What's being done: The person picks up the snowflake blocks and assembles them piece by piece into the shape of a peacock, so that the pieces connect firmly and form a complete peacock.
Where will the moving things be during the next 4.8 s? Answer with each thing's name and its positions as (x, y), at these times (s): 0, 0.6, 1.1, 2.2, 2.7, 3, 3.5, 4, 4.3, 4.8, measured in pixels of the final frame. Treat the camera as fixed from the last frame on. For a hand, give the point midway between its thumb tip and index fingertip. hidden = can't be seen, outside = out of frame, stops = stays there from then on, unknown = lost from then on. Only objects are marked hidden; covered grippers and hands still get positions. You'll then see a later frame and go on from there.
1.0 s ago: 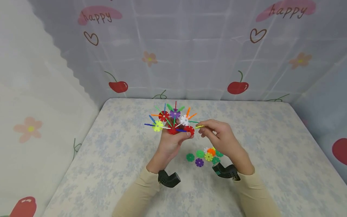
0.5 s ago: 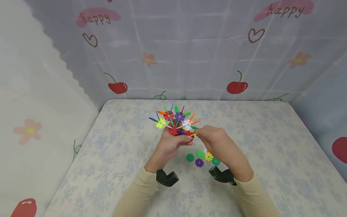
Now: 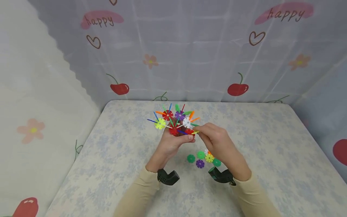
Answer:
multicolored snowflake block fan assembly: (175, 121) (167, 121) (167, 121) (161, 122) (161, 121) (161, 121) (166, 122) stops
yellow snowflake block: (195, 133) (190, 124) (190, 126) (184, 130) (183, 124) (182, 123) (186, 125) stops
orange snowflake block: (210, 153) (210, 153) (210, 153) (207, 153) (206, 152) (205, 151) (194, 130) (194, 131) (193, 131) (190, 131)
left hand: (192, 127) (177, 121) (176, 117) (164, 119) (164, 118) (164, 117) (168, 120) (171, 122) stops
right hand: (197, 134) (209, 144) (210, 153) (211, 157) (210, 154) (208, 151) (199, 132) (197, 135) (196, 133) (193, 134)

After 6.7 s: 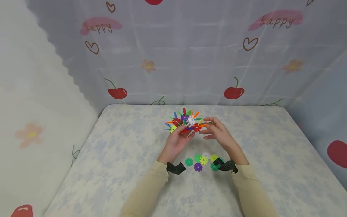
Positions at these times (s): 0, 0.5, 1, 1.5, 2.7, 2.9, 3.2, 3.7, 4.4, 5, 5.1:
multicolored snowflake block fan assembly: (185, 122) (200, 114) (203, 122) (205, 131) stops
yellow snowflake block: (201, 122) (216, 121) (218, 125) hidden hidden hidden hidden hidden hidden hidden hidden
orange snowflake block: (204, 125) hidden hidden hidden (221, 141) stops
yellow snowflake block: hidden hidden (184, 135) hidden (179, 127) (177, 125) (178, 127) (185, 130) stops
light green snowflake block: (197, 159) (197, 159) (197, 159) (197, 159) (196, 157) (196, 158) (195, 148) (192, 130) (191, 129) stops
left hand: (187, 123) (199, 119) (190, 117) (191, 124) (181, 128) (181, 124) (181, 125) (187, 130) stops
right hand: (206, 122) (213, 117) (215, 123) (216, 132) (197, 160) (198, 160) (198, 150) (193, 132) (192, 132) (189, 131) (190, 131)

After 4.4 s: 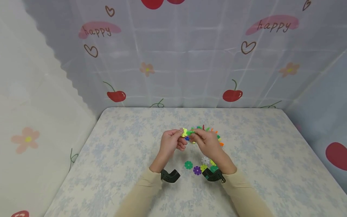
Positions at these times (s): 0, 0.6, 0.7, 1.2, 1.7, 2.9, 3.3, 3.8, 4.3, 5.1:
yellow snowflake block: (184, 133) (182, 132) (182, 132) (184, 132) (158, 124) (178, 135) (178, 138) (178, 141) (182, 133) (186, 133)
light green snowflake block: (190, 133) (189, 132) (189, 132) (189, 132) (162, 122) (176, 142) (175, 144) (175, 146) (182, 140) (186, 140)
green snowflake block: (188, 165) (188, 165) (188, 165) (188, 165) (187, 165) (183, 137) (183, 139) (182, 140) (188, 135) (192, 131)
blue snowflake block: (169, 143) (169, 143) (169, 143) (169, 143) (169, 143) (169, 143) (169, 143) (169, 143) (169, 143) (175, 130)
left hand: (186, 133) (185, 135) (185, 135) (185, 134) (162, 121) (179, 134) (178, 135) (179, 136) (176, 133) (179, 132)
right hand: (191, 135) (189, 134) (189, 134) (188, 134) (187, 158) (185, 139) (185, 140) (182, 142) (189, 134) (193, 132)

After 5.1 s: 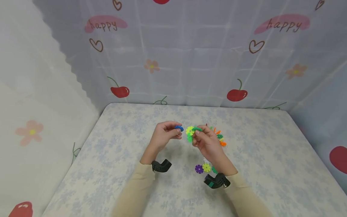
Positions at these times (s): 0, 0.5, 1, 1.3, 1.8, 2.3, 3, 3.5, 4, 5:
yellow snowflake block: (190, 131) (191, 135) (192, 134) (193, 135) (192, 134) (193, 135) (192, 134) (193, 136) stops
light green snowflake block: (190, 138) (194, 141) (197, 140) (199, 140) (198, 140) (198, 140) (198, 140) (198, 142) (201, 144) (201, 142)
blue snowflake block: (179, 128) (183, 131) (183, 133) (184, 134) (184, 133) (184, 134) (185, 131) (185, 132) (186, 136) (188, 133)
left hand: (183, 130) (186, 132) (187, 134) (188, 134) (189, 133) (189, 134) (187, 132) (188, 134) (191, 138) (189, 135)

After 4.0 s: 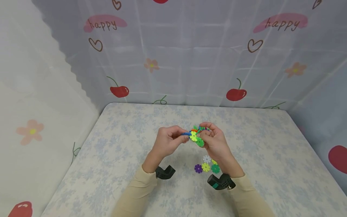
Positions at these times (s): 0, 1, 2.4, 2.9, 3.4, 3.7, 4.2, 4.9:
yellow snowflake block: (194, 136) (194, 134) (183, 132) (185, 130) (176, 126) (177, 132) (185, 138) (184, 138)
light green snowflake block: (200, 142) (200, 140) (184, 140) (182, 135) (171, 130) (175, 137) (184, 144) (183, 144)
green snowflake block: (198, 131) (200, 128) (190, 133) (190, 133) (181, 131) (181, 135) (182, 140) (184, 147)
blue snowflake block: (186, 134) (188, 131) (179, 126) (184, 123) (176, 119) (178, 124) (187, 131) (187, 133)
white snowflake block: (207, 160) (207, 160) (207, 160) (205, 160) (205, 159) (202, 157) (195, 134) (191, 134)
left hand: (190, 137) (188, 133) (182, 125) (186, 121) (178, 118) (181, 126) (189, 132) (190, 134)
right hand: (200, 130) (203, 128) (190, 137) (191, 139) (209, 161) (205, 157) (197, 137) (192, 137)

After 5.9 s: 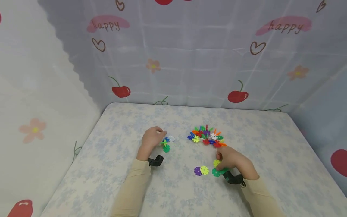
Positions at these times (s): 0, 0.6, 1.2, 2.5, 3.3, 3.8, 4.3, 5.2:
yellow snowflake block: (204, 170) (205, 171) (195, 161) (188, 137) (188, 136) (178, 129) (185, 136) (188, 142)
yellow snowflake block: (217, 163) (216, 164) (206, 163) (192, 138) (191, 138) (176, 135) (182, 142) (187, 147)
purple snowflake block: (198, 171) (198, 171) (198, 171) (198, 171) (198, 171) (184, 158) (194, 136) (192, 139)
green snowflake block: (216, 172) (216, 172) (202, 172) (196, 166) stops
green snowflake block: (223, 171) (223, 171) (211, 175) (205, 172) stops
left hand: (167, 132) (210, 171) (196, 163) (188, 136) (186, 134) (180, 126) (186, 132) (189, 137)
right hand: (220, 165) (218, 167) (209, 170) (195, 141) (189, 141) (183, 161) (194, 139) (192, 142)

